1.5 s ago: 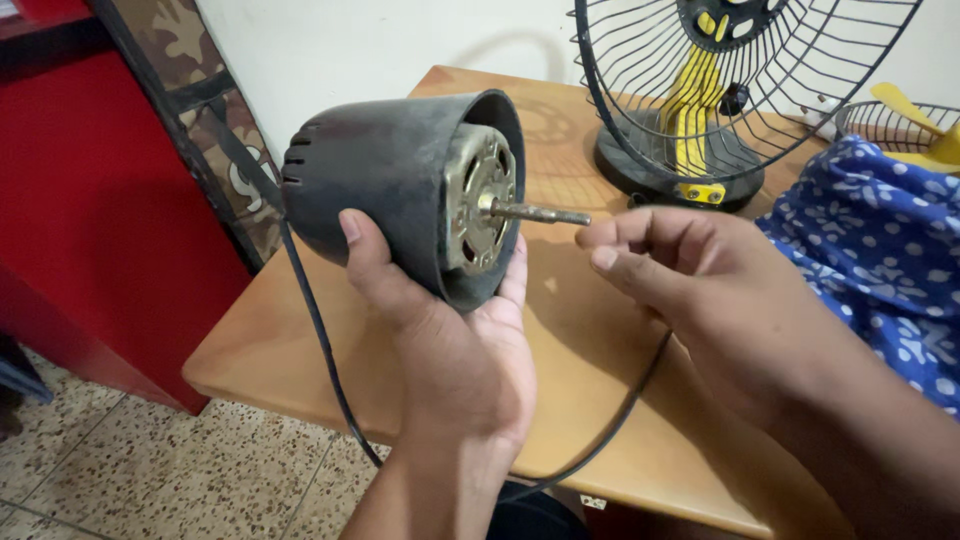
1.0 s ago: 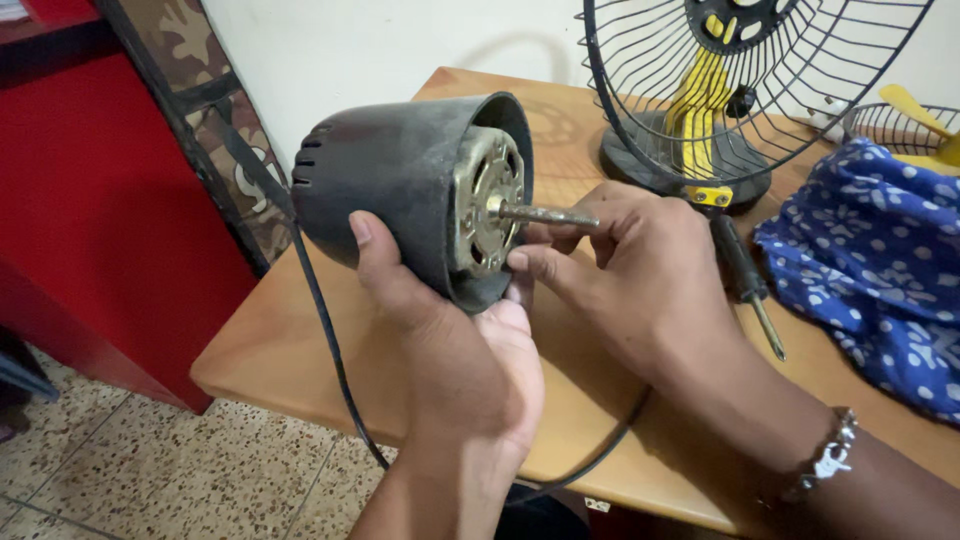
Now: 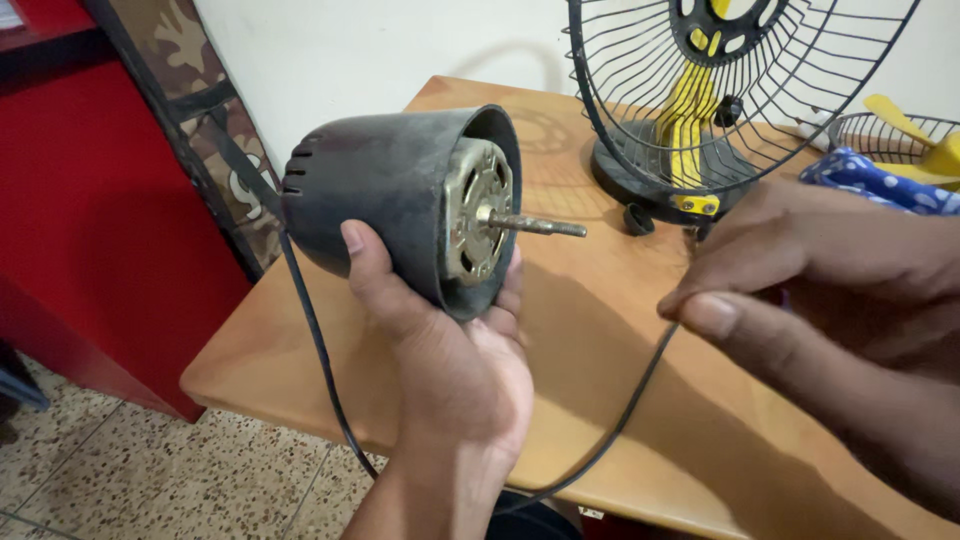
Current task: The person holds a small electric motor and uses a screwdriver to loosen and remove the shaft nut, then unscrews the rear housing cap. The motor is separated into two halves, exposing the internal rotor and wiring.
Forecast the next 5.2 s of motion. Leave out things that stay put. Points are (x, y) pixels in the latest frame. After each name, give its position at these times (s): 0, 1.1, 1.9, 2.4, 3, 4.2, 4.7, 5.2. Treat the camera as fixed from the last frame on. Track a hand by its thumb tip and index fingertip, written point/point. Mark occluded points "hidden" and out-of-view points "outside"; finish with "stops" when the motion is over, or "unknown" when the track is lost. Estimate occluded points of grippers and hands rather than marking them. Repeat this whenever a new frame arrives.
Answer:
left hand: (340, 238)/(445, 184) (351, 244)/(408, 179) (345, 241)/(401, 182) (347, 242)/(409, 177) (355, 236)/(409, 170) (364, 243)/(443, 189) (360, 234)/(460, 197) (358, 243)/(432, 174)
right hand: (710, 291)/(691, 301) (784, 245)/(775, 234) (666, 252)/(663, 224) (698, 270)/(698, 242) (873, 186)/(876, 161) (565, 247)/(590, 288) (577, 271)/(594, 277) (599, 295)/(613, 292)

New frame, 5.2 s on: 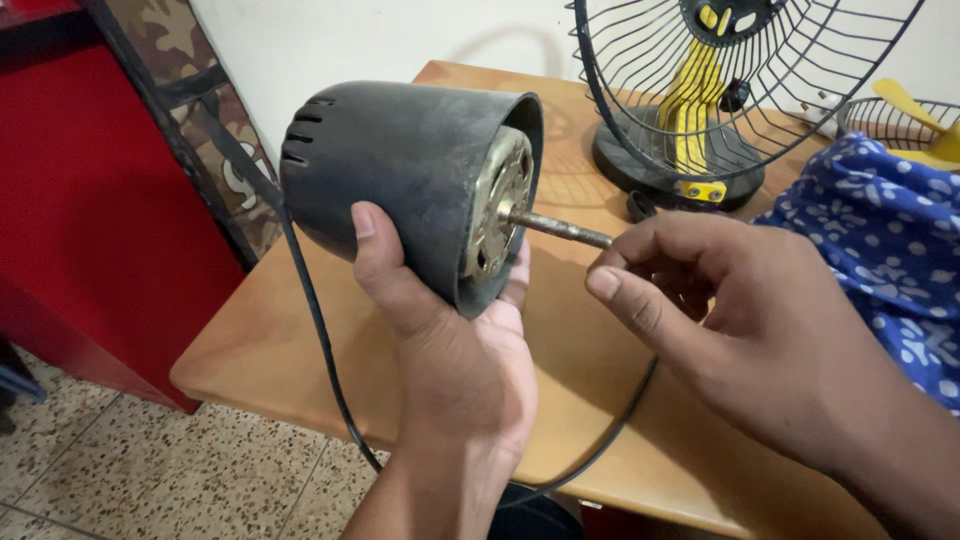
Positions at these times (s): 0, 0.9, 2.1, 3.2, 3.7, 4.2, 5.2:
black fan motor with cord: (415, 186) (421, 186) (430, 182) (420, 194) (434, 187) (467, 165) (490, 198)
left hand: (344, 231)/(425, 157) (350, 231)/(439, 164) (369, 226)/(462, 179) (341, 241)/(433, 177) (327, 248)/(457, 174) (331, 210)/(484, 142) (376, 208)/(501, 147)
right hand: (602, 284)/(616, 281) (608, 260)/(625, 256) (622, 209)/(613, 275) (599, 240)/(613, 225) (624, 217)/(619, 271) (571, 260)/(615, 164) (492, 287)/(530, 102)

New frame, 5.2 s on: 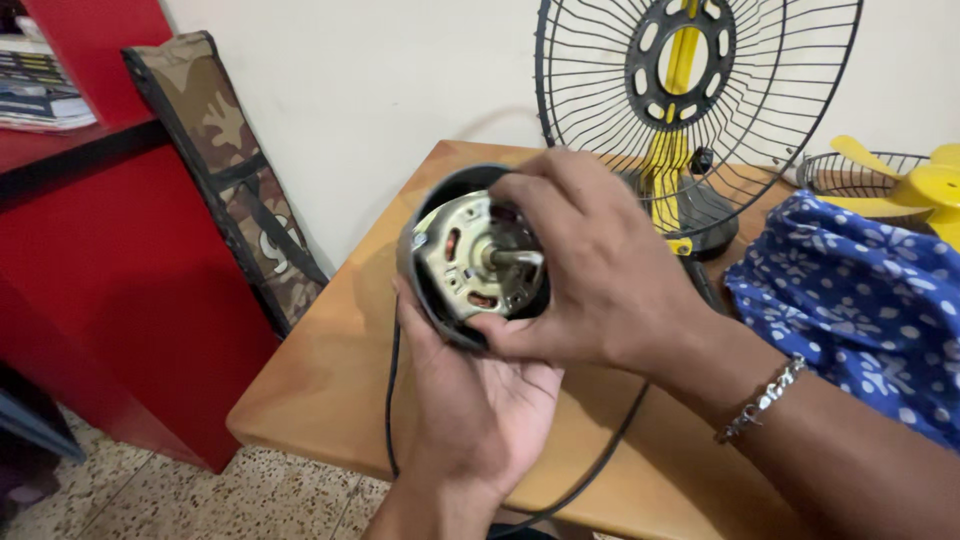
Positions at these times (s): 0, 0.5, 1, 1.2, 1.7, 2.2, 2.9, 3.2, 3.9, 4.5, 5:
black fan motor with cord: (480, 255) (495, 257) (441, 235) (458, 234) (537, 249) (611, 274) (571, 281) (562, 281) (572, 281) stops
black-handled screwdriver: hidden hidden hidden hidden (704, 317) (706, 320) (710, 323) (711, 324) (715, 360) stops
left hand: (397, 266)/(487, 218) (408, 280)/(500, 229) (524, 284)/(324, 246) (543, 290)/(331, 239) (600, 326)/(449, 234) (657, 378)/(511, 222) (596, 337)/(496, 221) (583, 331)/(496, 224) (598, 340)/(500, 223) stops
right hand: (485, 321)/(504, 189) (488, 320)/(545, 200) (632, 251)/(604, 194) (628, 239)/(597, 187) (722, 238)/(705, 239) (693, 308)/(665, 218) (688, 321)/(686, 299) (714, 292)/(744, 276) (702, 318)/(725, 289) (683, 255)/(695, 257) (810, 262)/(834, 236)

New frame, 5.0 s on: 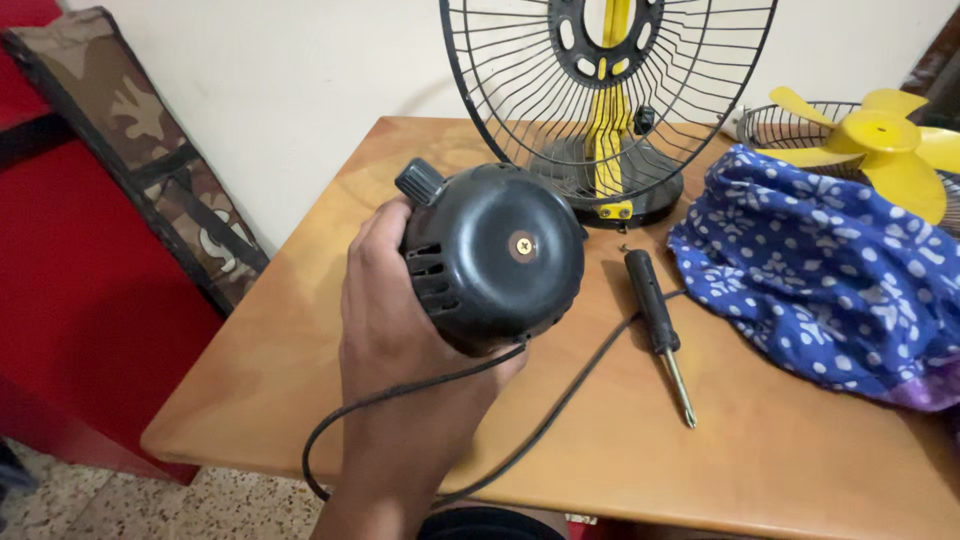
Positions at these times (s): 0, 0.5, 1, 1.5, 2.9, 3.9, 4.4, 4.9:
black fan motor with cord: (492, 258) (489, 257) (491, 251) (487, 250) (492, 253) (512, 240) (520, 241) (524, 245)
black-handled screwdriver: (660, 330) (660, 330) (660, 330) (660, 330) (660, 330) (742, 235) (752, 233) (758, 220)
blue floral cloth: (825, 278) (825, 278) (818, 272) (819, 306) (787, 317) stops
left hand: (523, 313)/(409, 195) (524, 307)/(404, 197) (526, 304)/(402, 187) (523, 310)/(397, 187) (524, 311)/(403, 192) (546, 299)/(432, 172) (550, 301)/(437, 176) (544, 302)/(440, 179)
right hand: (750, 213)/(774, 184) (798, 253)/(826, 167) (828, 290)/(806, 222) (748, 247)/(735, 217) (735, 258)/(765, 226) (814, 235)/(810, 201) (817, 216)/(818, 194) (810, 190)/(829, 187)

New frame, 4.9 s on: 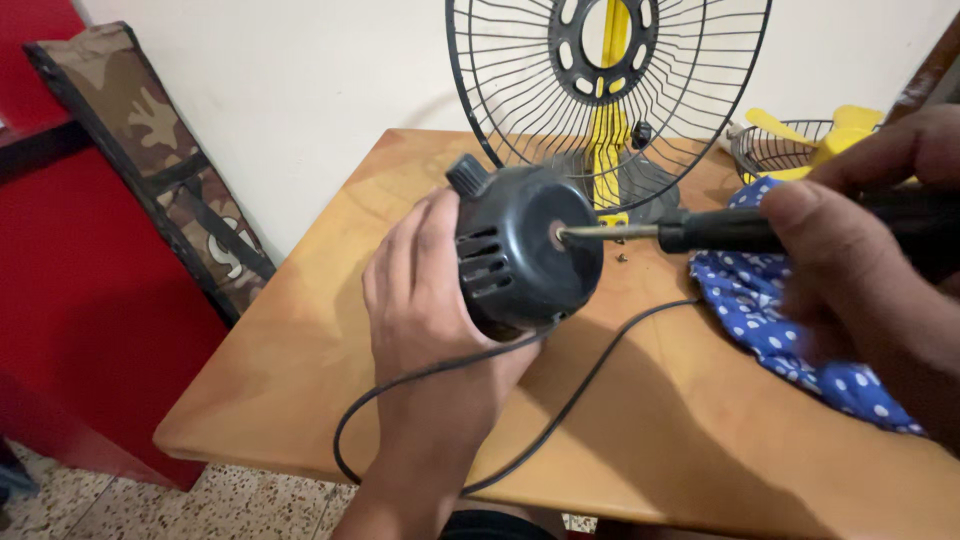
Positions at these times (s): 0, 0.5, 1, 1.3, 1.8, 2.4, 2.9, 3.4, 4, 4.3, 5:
black-handled screwdriver: (750, 229) (750, 228) (749, 173) (714, 187) (724, 180) (722, 197) (701, 199) (693, 185) (779, 119) (813, 115) (778, 128)
left hand: (545, 307)/(448, 187) (541, 311)/(449, 184) (562, 334)/(477, 198) (531, 295)/(438, 186) (537, 306)/(435, 185) (542, 308)/(437, 186) (542, 320)/(439, 190) (538, 308)/(444, 191) (545, 309)/(444, 180) (549, 306)/(448, 181) (550, 313)/(445, 188)
right hand: (798, 202)/(816, 200) (756, 253)/(750, 201) (793, 148)/(858, 71) (758, 192)/(827, 62) (831, 153)/(874, 66) (821, 185)/(864, 84) (748, 162)/(799, 117) (726, 162)/(802, 61) (772, 132)/outside (756, 127)/outside (757, 117)/outside

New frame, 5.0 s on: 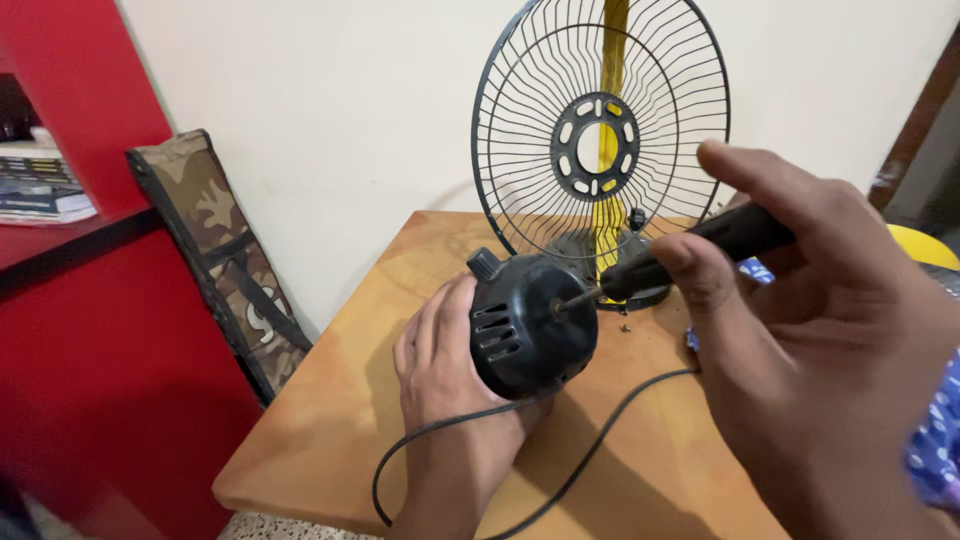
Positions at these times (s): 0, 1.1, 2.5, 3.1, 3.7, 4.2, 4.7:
black-handled screwdriver: (663, 262) (641, 250) (652, 274) (656, 282) (655, 280) (650, 285) (666, 286)
right hand: (672, 245)/(715, 157) (657, 234)/(718, 123) (688, 273)/(724, 182) (686, 283)/(728, 166) (716, 271)/(751, 193) (687, 275)/(751, 181) (694, 272)/(751, 205)

